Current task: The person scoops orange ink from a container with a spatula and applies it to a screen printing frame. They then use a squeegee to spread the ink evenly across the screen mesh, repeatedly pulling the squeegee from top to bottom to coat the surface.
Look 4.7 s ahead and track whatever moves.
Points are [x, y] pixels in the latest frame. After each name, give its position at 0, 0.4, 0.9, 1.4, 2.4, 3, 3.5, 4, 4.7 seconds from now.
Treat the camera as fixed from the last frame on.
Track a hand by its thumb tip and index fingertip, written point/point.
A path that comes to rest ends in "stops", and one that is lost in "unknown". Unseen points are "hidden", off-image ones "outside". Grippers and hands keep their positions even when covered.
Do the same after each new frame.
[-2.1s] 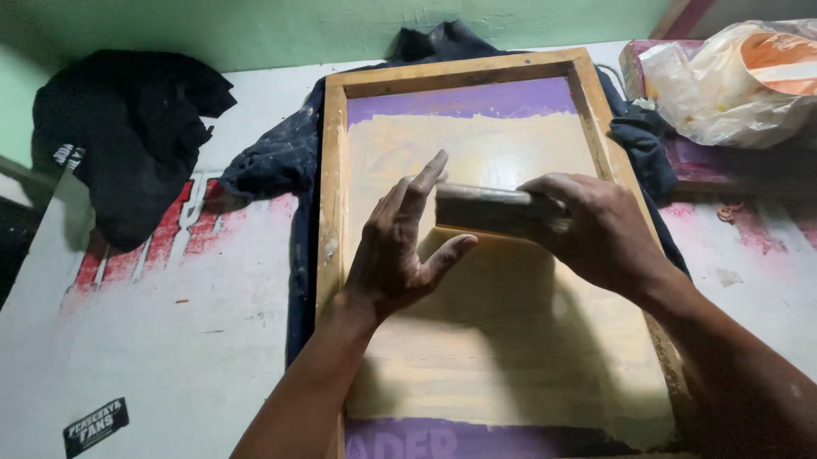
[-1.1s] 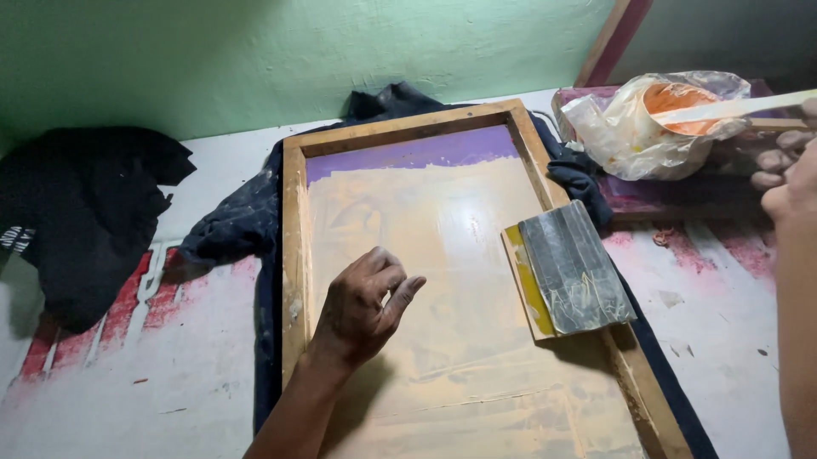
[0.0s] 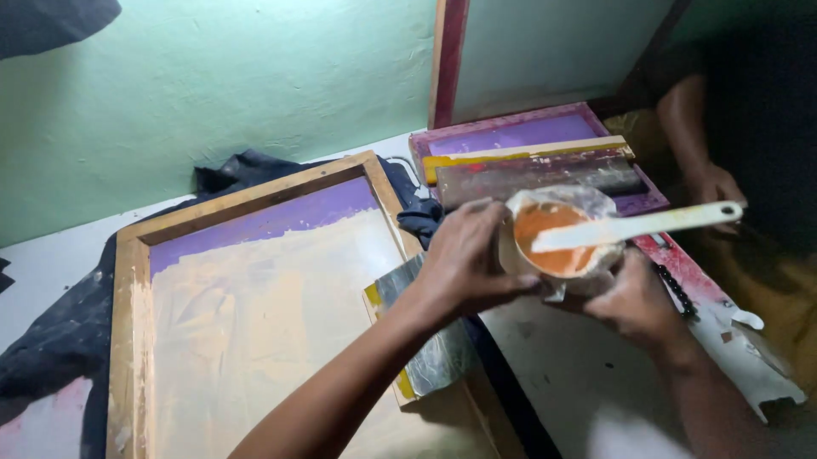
orange ink container wrapped in a plastic bag: [554, 242] [557, 316] [571, 323] [571, 327] [567, 323] [568, 320] stops
white plastic spatula: [638, 226] [638, 226] [680, 339] [623, 346] [674, 342] [629, 344] [649, 328] [672, 335] [619, 330]
left hand: [542, 288]/[509, 216] [536, 369]/[519, 282] [538, 391]/[533, 289] [548, 382]/[535, 294] [548, 379]/[526, 296] [547, 379]/[526, 293] [541, 377]/[524, 294] [547, 374]/[523, 293] [548, 372]/[522, 291]
right hand: [586, 303]/[590, 272] [601, 384]/[624, 282] [689, 320]/[670, 318] [614, 337]/[607, 325] [693, 314]/[674, 323] [625, 322]/[615, 332] [657, 300]/[639, 320] [692, 307]/[678, 317] [614, 311]/[612, 314]

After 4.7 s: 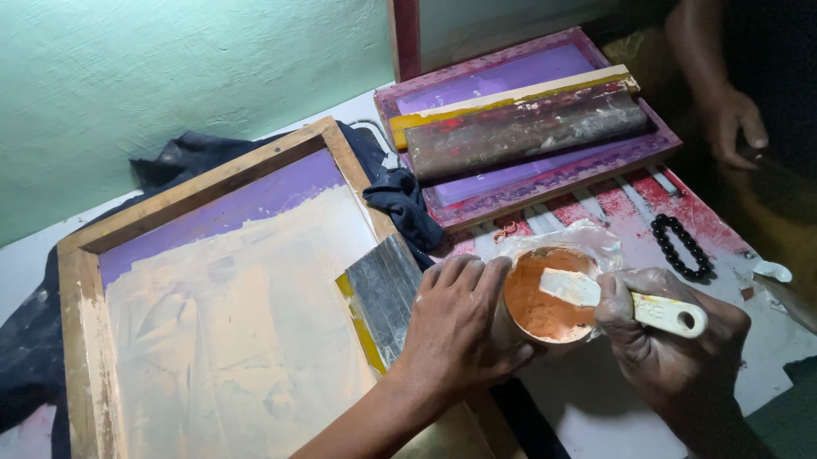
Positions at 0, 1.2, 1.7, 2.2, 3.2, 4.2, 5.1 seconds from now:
orange ink container wrapped in a plastic bag: [554, 295] [554, 272] [555, 253] [510, 119] [488, 111] stops
white plastic spatula: [620, 303] [680, 284] [685, 269] [656, 90] [634, 113] [283, 343] [292, 359]
left hand: [541, 354]/[507, 266] [553, 338]/[512, 202] [552, 312]/[520, 220] [518, 165]/[470, 94] [373, 142]/[308, 61] [166, 391]/[145, 352] [165, 387]/[151, 353]
right hand: [612, 288]/[611, 288] [772, 262]/[719, 280] [783, 246]/[728, 263] [717, 47]/[700, 72] [755, 82]/[705, 105] [339, 378]/[279, 363] [360, 427]/[323, 398]

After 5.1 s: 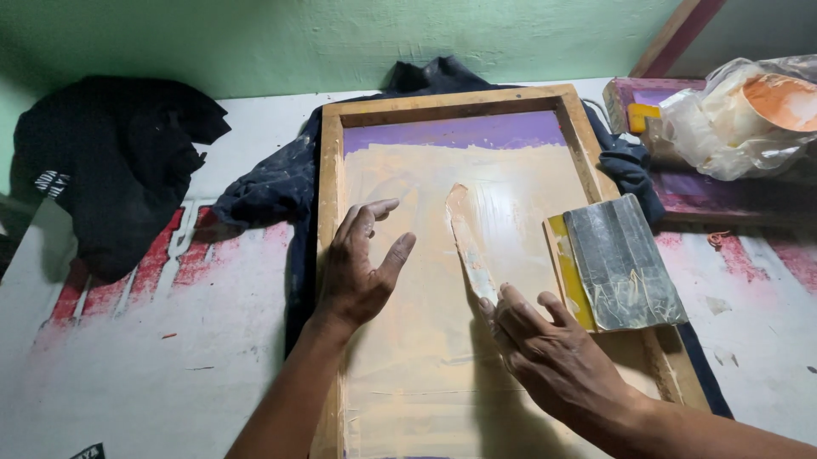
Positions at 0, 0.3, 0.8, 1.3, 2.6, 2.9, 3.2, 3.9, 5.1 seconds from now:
white plastic spatula: [476, 268] [511, 246] [481, 244] [520, 289] [495, 223] [496, 256] [516, 296] [510, 294] [611, 209]
right hand: [520, 345]/[495, 309] [538, 295]/[516, 259] [507, 291]/[480, 253] [562, 356]/[527, 306] [518, 269]/[495, 233] [541, 316]/[505, 283] [573, 352]/[523, 310] [540, 357]/[524, 324] [708, 224]/[660, 204]

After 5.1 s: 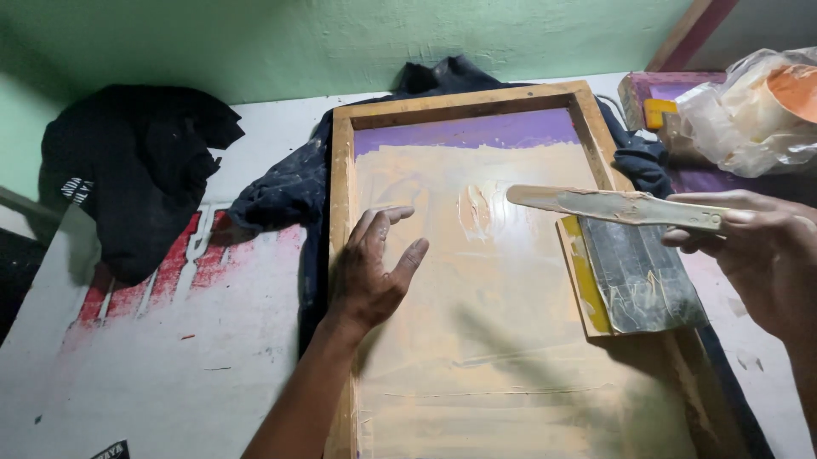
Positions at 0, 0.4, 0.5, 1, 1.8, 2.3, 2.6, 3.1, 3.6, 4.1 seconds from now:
small gray squeegee with yellow blade: [629, 270] [629, 270] [629, 270] [629, 270] [629, 270] [629, 270] [657, 259] [564, 178] [511, 173] [521, 194]
orange ink container wrapped in a plastic bag: [776, 112] [776, 112] [776, 112] [776, 112] [782, 105] [796, 108] stops
white plastic spatula: [625, 208] [675, 201] [735, 178] outside outside hidden hidden hidden hidden hidden
left hand: [420, 244]/[411, 216] [422, 245]/[413, 217] [428, 246]/[416, 215] [511, 269]/[507, 259] [764, 159]/[782, 36] unknown
right hand: [728, 222]/[677, 202] [772, 220]/[721, 200] unknown

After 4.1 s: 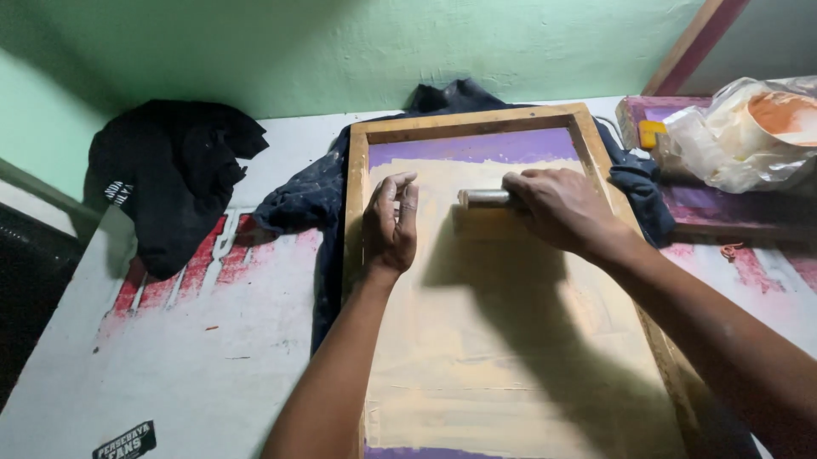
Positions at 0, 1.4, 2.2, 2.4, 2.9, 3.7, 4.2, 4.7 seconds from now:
small gray squeegee with yellow blade: [506, 207] [538, 211] [542, 205] [553, 267] [543, 208] [530, 217] [472, 210] [465, 252]
left hand: [411, 185]/[414, 177] [440, 206]/[437, 194] [440, 208]/[439, 195] [443, 210]/[441, 195] [442, 203]/[448, 192] [504, 253]/[495, 181] [435, 217]/[446, 204] [423, 264]/[439, 251]
right hand: [522, 211]/[516, 196] [540, 204]/[540, 200] [549, 190]/[541, 191] [565, 258]/[548, 251] [537, 215]/[541, 202] [519, 225]/[526, 213] [500, 209]/[502, 213] [504, 270]/[495, 250]

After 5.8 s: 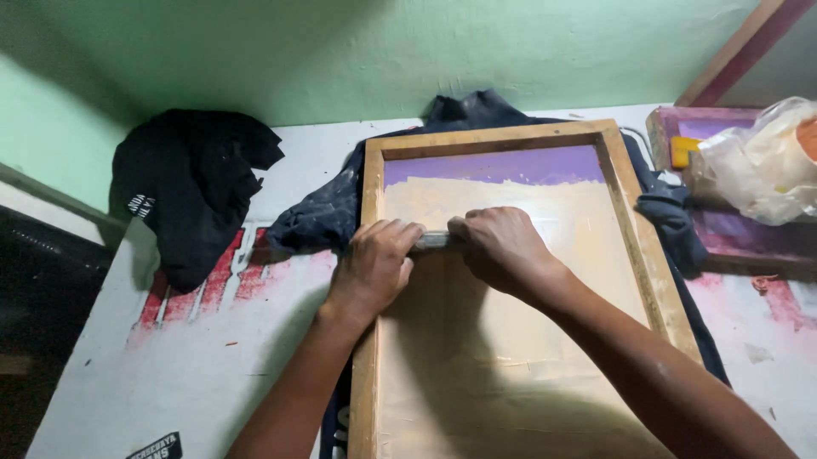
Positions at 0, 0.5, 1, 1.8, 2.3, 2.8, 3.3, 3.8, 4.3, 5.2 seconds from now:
small gray squeegee with yellow blade: [434, 242] [441, 227] [445, 272] [442, 299] [462, 263] [513, 220] [546, 277] [555, 333] [553, 262] [529, 332]
left hand: [406, 260]/[421, 235] [408, 237]/[425, 212] [415, 281]/[425, 266] [409, 319]/[424, 302] [428, 275]/[442, 262] [482, 228]/[490, 213] [525, 278]/[512, 278] [535, 333]/[517, 332] [521, 267]/[530, 258] [508, 334]/[495, 334]
right hand: [469, 246]/[475, 247] [468, 235]/[480, 223] [476, 284]/[479, 273] [476, 314]/[468, 299] [491, 272]/[494, 269] [527, 230]/[533, 216] [571, 280]/[553, 268] [577, 345]/[560, 324] [578, 275]/[575, 265] [556, 336]/[545, 330]

